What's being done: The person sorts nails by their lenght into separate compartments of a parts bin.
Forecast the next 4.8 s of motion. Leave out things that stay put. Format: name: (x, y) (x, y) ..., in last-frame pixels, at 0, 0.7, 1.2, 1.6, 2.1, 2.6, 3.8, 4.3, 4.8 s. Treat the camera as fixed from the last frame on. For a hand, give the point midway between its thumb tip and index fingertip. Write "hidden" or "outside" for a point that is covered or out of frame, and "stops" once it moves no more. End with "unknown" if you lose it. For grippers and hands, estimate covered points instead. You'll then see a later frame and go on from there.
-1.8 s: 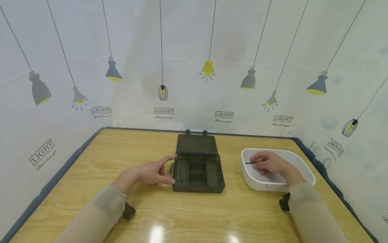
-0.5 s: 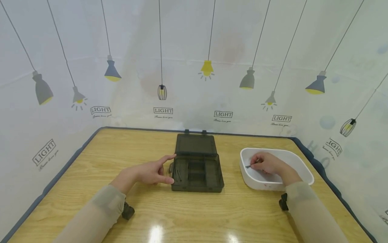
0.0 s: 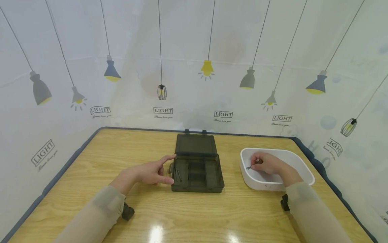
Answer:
long dark nail: (252, 165) (251, 163) (248, 156) (241, 151) (228, 153) (211, 158) (187, 168) (187, 169) (179, 174)
right hand: (250, 165) (250, 162) (247, 156) (239, 150) (226, 152) (211, 156) (189, 164) (190, 163) (207, 157)

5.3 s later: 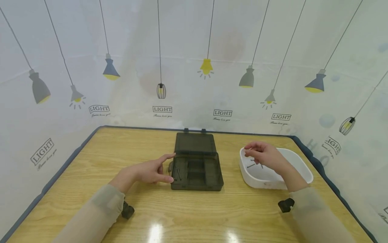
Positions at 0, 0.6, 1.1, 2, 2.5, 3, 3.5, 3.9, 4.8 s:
long dark nail: (250, 165) (250, 165) (250, 165) (251, 168) (252, 168) (254, 162) (250, 156) (243, 152) (207, 154)
right hand: (242, 149) (250, 161) (249, 165) (250, 167) (250, 167) (251, 162) (248, 154) (240, 148) (207, 151)

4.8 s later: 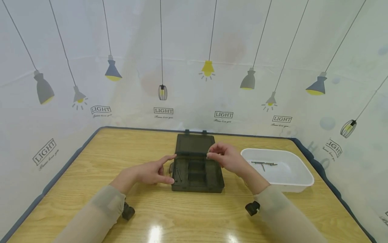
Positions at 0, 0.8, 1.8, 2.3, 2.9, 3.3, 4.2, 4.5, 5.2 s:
long dark nail: (207, 156) (188, 168) (182, 175) stops
right hand: (208, 153) (190, 160) (200, 156) (242, 150) (257, 160) (257, 163) stops

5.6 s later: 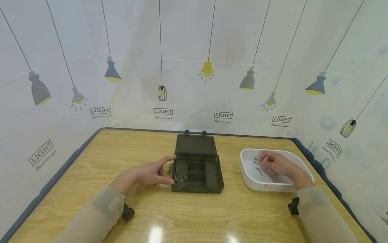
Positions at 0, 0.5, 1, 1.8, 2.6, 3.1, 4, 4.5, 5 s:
long dark nail: (258, 161) (252, 155) (243, 153) (220, 155) (197, 162) (189, 168) (183, 174) stops
right hand: (257, 161) (251, 156) (240, 153) (220, 152) (197, 158) (191, 161) (189, 161) (210, 155) (249, 156)

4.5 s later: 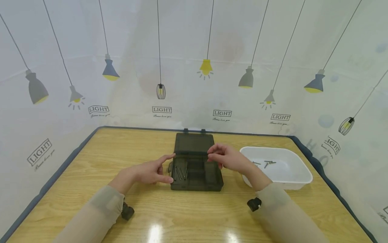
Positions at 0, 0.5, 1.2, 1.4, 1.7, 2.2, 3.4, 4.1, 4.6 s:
short dark nail: (259, 169) (259, 169) (259, 169) (259, 169) (260, 170) (259, 171) (259, 164) (251, 155) (240, 153)
right hand: (209, 153) (248, 154) (256, 166) (256, 167) (257, 168) (258, 169) (256, 162) (248, 153) (238, 151)

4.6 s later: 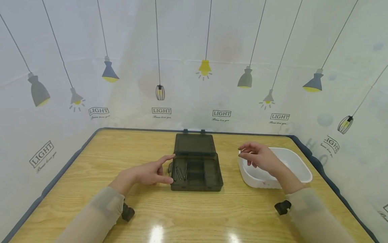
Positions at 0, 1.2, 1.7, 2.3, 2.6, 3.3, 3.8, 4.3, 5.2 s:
short dark nail: (239, 153) (219, 159) (214, 164) (206, 170) stops
right hand: (237, 151) (219, 156) (216, 160) (222, 155) (238, 150) (263, 162) (263, 164) stops

